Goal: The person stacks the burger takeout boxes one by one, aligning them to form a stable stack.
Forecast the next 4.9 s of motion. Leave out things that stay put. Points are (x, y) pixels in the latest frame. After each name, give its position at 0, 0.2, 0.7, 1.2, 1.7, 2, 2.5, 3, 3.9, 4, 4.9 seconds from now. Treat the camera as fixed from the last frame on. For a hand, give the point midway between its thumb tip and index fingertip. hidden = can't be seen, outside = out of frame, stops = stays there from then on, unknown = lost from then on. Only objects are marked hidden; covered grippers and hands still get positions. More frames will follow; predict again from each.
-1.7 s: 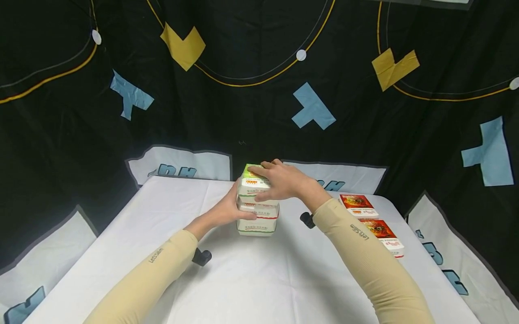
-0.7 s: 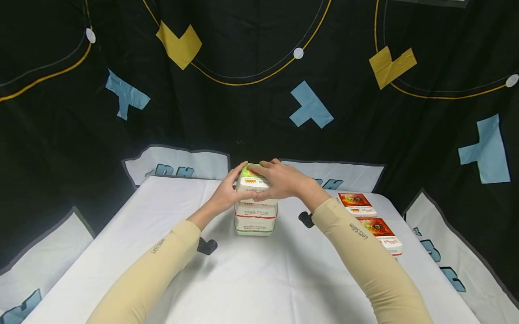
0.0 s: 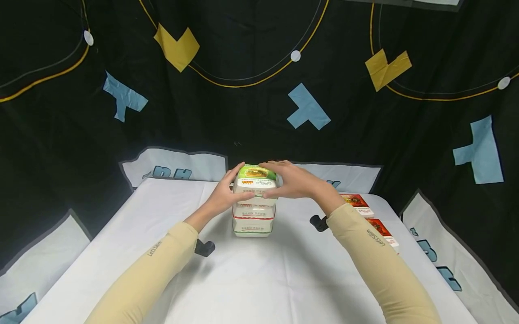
red-topped burger box: (379, 233) (379, 233) (379, 233) (379, 233) (379, 233) (379, 233) (379, 233) (379, 233) (364, 239) stops
right hand: (255, 181) (263, 180) (287, 189) (310, 203) (327, 210) (333, 216) (342, 226) (347, 234) (352, 239) stops

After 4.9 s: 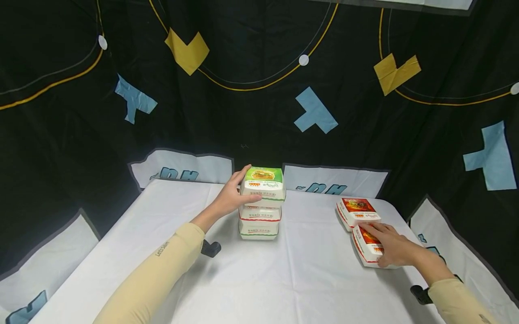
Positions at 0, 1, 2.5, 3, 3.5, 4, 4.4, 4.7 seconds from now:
red-topped burger box: (377, 246) (377, 243) (366, 219) (352, 207) (339, 198) (331, 190) (325, 185) (319, 180)
right hand: (359, 245) (359, 239) (349, 215) (335, 204) (325, 196) (317, 188) (310, 182) (305, 178)

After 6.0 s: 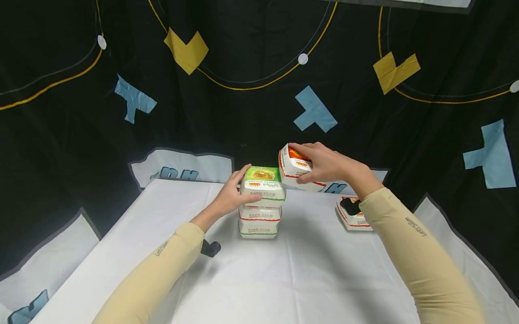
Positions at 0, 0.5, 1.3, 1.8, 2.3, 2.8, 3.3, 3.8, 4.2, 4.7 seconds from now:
green-topped burger box: (263, 184) (263, 186) (263, 188) (264, 191) stops
red-topped burger box: (301, 167) (294, 166) (277, 163) (271, 163) (267, 166) stops
left hand: (250, 179) (250, 179) (249, 180) (250, 180) (250, 179) (248, 179) (249, 180) (244, 170) (245, 164) (246, 165)
right hand: (286, 163) (279, 160) (261, 160) (255, 160) (251, 163) stops

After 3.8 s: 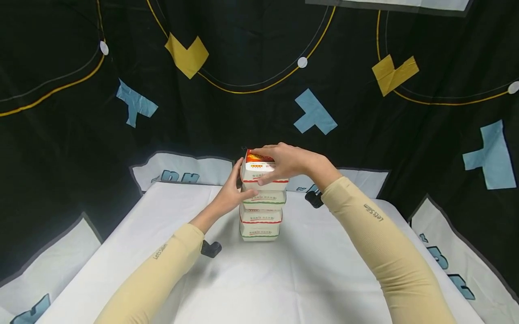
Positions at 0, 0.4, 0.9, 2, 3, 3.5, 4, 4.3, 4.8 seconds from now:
right hand: (249, 168) (249, 167) (249, 168) (283, 149) (321, 170) (329, 183) (334, 195) (336, 201) (339, 209)

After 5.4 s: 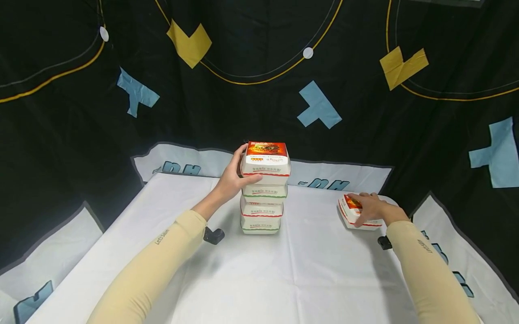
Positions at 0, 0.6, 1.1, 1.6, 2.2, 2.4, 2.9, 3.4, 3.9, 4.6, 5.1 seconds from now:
red-topped burger box: (360, 212) (359, 214) (359, 216) (359, 213) (358, 207) (358, 203) (352, 193) (348, 183) (340, 172) (331, 150) (324, 139)
right hand: (343, 210) (344, 211) (344, 212) (344, 209) (343, 202) (343, 199) (336, 190) (332, 180) (326, 168) (318, 145) (311, 133)

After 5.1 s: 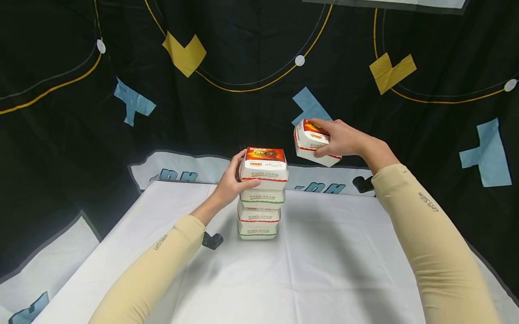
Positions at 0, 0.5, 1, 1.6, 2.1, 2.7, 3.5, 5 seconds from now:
red-topped burger box: (316, 143) (308, 138) (291, 135) (274, 141) (268, 144) (267, 142) stops
right hand: (304, 137) (296, 132) (281, 131) (263, 135) (255, 141) stops

